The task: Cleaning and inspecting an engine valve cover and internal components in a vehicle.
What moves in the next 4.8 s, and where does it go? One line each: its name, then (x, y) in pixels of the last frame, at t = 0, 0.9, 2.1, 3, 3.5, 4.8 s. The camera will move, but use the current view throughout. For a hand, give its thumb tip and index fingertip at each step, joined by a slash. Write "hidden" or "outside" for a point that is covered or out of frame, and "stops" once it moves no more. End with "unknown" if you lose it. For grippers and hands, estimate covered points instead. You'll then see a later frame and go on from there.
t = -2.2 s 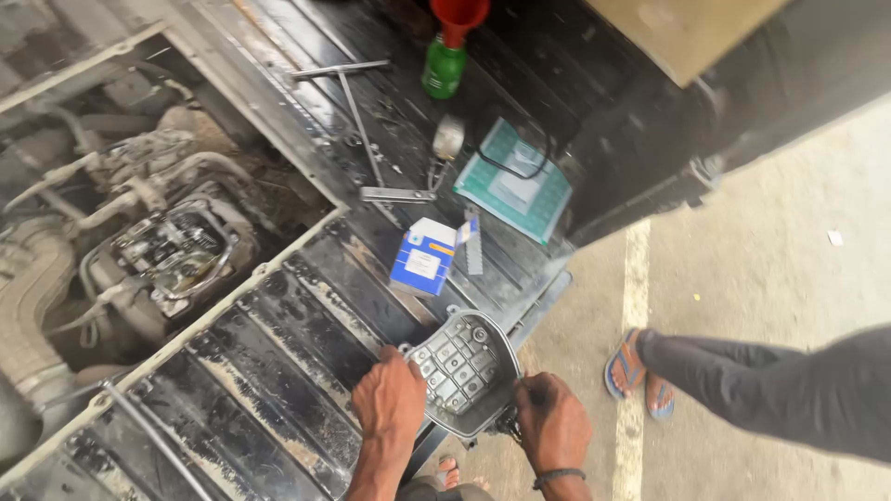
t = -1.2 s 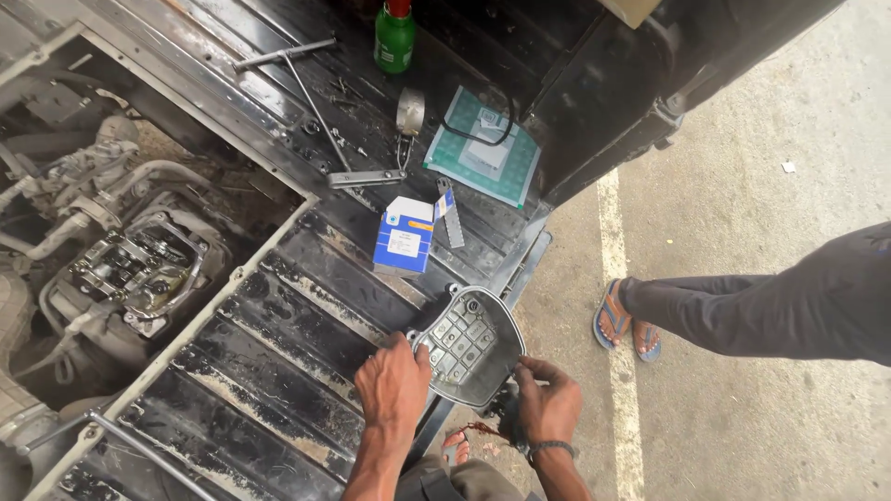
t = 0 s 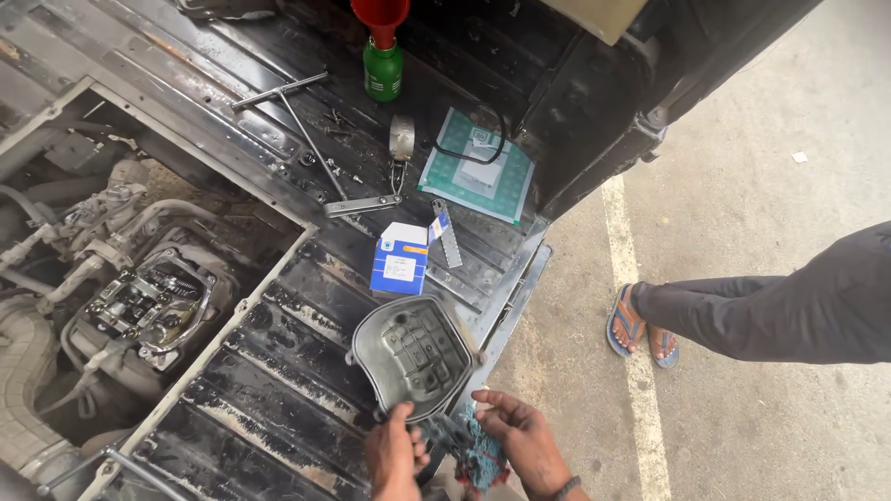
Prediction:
silver metal valve cover: (412, 358) (451, 327) (451, 327) (448, 331) (439, 330) (440, 329)
blue and red thread rag: (472, 445) (533, 432) (534, 429) (493, 286) (475, 283) hidden
left hand: (407, 405)/(411, 423) (543, 426)/(520, 383) (528, 397)/(514, 400) (433, 292)/(413, 267) (419, 281)/(413, 266) (419, 283)/(414, 269)
right hand: (483, 421)/(474, 401) (546, 418)/(537, 403) (542, 398)/(535, 401) (464, 284)/(469, 277) (449, 277)/(457, 273) (447, 277)/(451, 271)

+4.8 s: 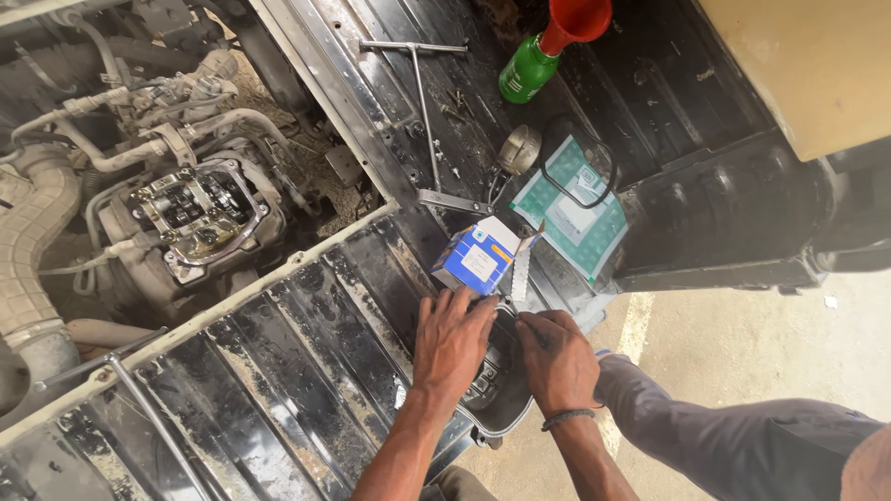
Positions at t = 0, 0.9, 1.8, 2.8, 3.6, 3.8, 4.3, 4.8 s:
blue and red thread rag: hidden hidden hidden (547, 389) (542, 404) (541, 406) (524, 433) (505, 468)
right hand: (522, 324)/(525, 316) (517, 323)/(513, 314) (508, 314)/(507, 303) (555, 372)/(544, 341) (546, 354)/(540, 354) (542, 352)/(537, 356) (531, 372)/(536, 388) (520, 404)/(520, 430)

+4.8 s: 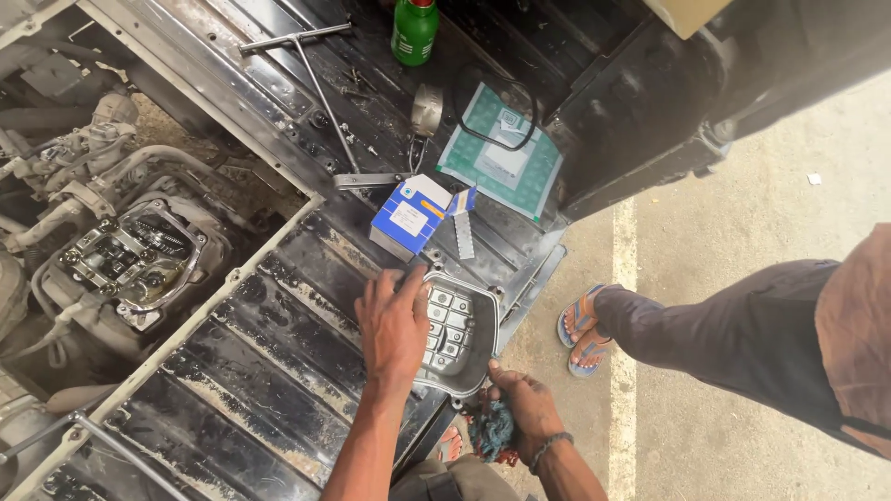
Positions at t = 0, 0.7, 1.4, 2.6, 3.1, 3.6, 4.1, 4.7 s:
blue and red thread rag: (493, 427) (533, 448) (545, 440) (530, 436) (535, 424) (560, 334) (524, 323) (518, 316)
left hand: (424, 292)/(421, 267) (455, 339)/(429, 307) (538, 426)/(532, 417) (517, 397)/(516, 377) (499, 390)/(484, 406) (427, 329)/(408, 313) (433, 309)/(423, 291) (430, 313)/(421, 290)
right hand: (494, 363)/(499, 387) (569, 417)/(545, 419) (558, 418)/(552, 395) (531, 404)/(518, 403) (510, 415)/(507, 404) (544, 326)/(547, 317) (515, 311)/(517, 303) (507, 309)/(509, 300)

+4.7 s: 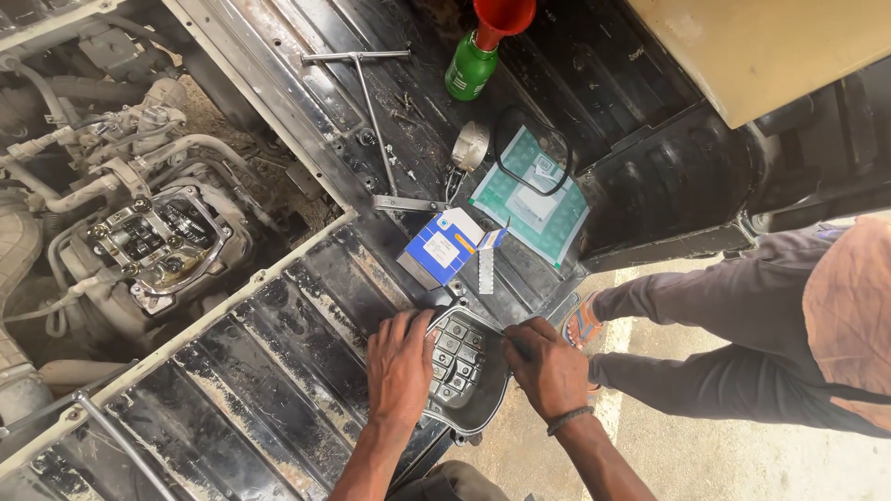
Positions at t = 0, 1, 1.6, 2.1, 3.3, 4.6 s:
blue and red thread rag: (517, 352) (521, 342) (518, 360) (516, 374) (491, 460) (534, 500)
left hand: (431, 335)/(425, 310) (431, 333)/(426, 308) (432, 333)/(428, 309) (432, 331)/(429, 308) (432, 329)/(426, 307) (540, 482)/(551, 456)
right hand: (507, 343)/(509, 334) (508, 334)/(508, 328) (517, 351)/(506, 330) (526, 371)/(517, 334) (506, 425)/(508, 388) (537, 453)/(520, 447)

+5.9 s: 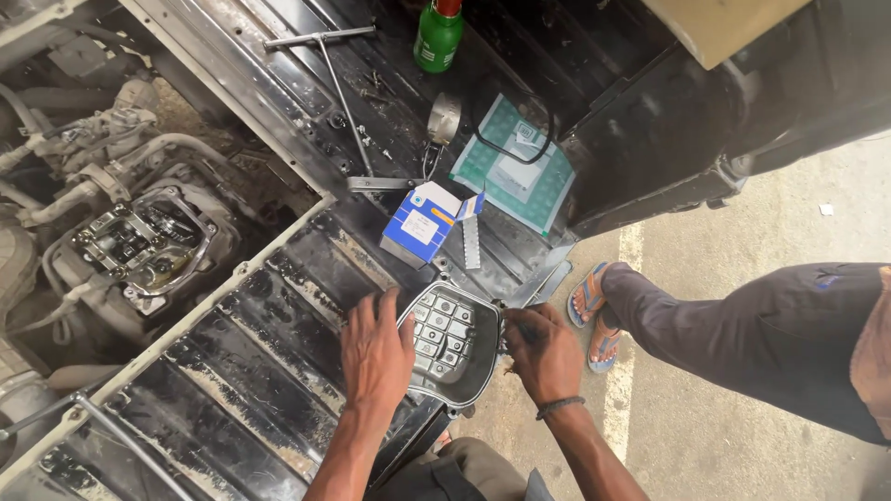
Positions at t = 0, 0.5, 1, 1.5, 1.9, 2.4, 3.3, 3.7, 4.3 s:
silver metal valve cover: (450, 344) (449, 340) (443, 330) (438, 321) (435, 314) (462, 352) (463, 338) stops
blue and red thread rag: (518, 338) (513, 327) (397, 306) (445, 284) hidden hidden hidden hidden (487, 406)
left hand: (411, 318)/(389, 288) (408, 318)/(397, 289) (402, 301)/(381, 296) unknown
right hand: (507, 326)/(506, 315) (499, 322)/(501, 307) (496, 315)/(499, 306) (507, 321)/(513, 317) (526, 319)/(529, 316) (514, 332)/(512, 323) (523, 345)/(514, 308) (513, 364)/(512, 325) (502, 403)/(506, 365)

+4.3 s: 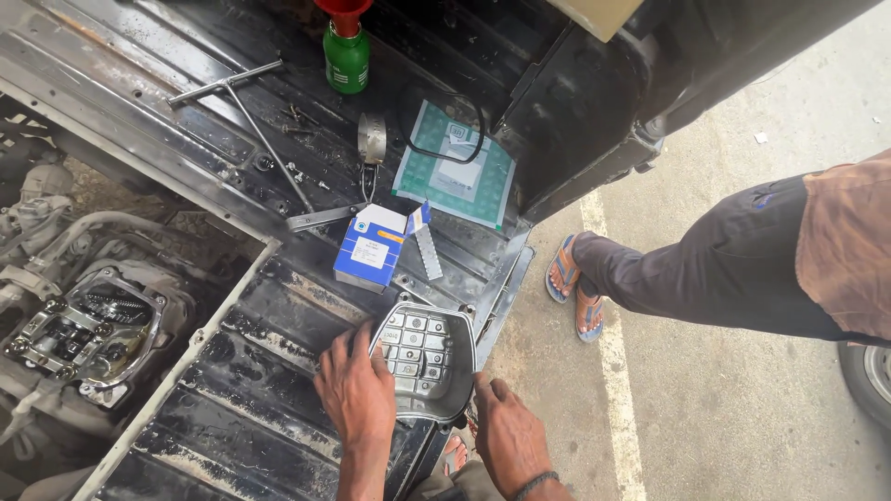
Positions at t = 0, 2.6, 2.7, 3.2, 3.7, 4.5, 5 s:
silver metal valve cover: (426, 362) (483, 300) stops
blue and red thread rag: (473, 422) hidden hidden (507, 428) (525, 365) (504, 358) (517, 357)
black rubber gasket: (444, 125) (489, 79) (513, 71) (541, 242) (514, 280) (471, 294) (471, 296)
left hand: (377, 352)/(366, 324) (453, 428)/(449, 418) (450, 432)/(447, 422) (433, 416)/(483, 358) (505, 342)/(515, 340) (472, 340)/(464, 354) (463, 339)/(457, 355)
right hand: (489, 415)/(485, 373) (500, 111)/(500, 102) (522, 94)/(522, 82) (592, 220)/(585, 213) (529, 221)/(511, 203) (462, 240)/(455, 229) (460, 240)/(453, 231)

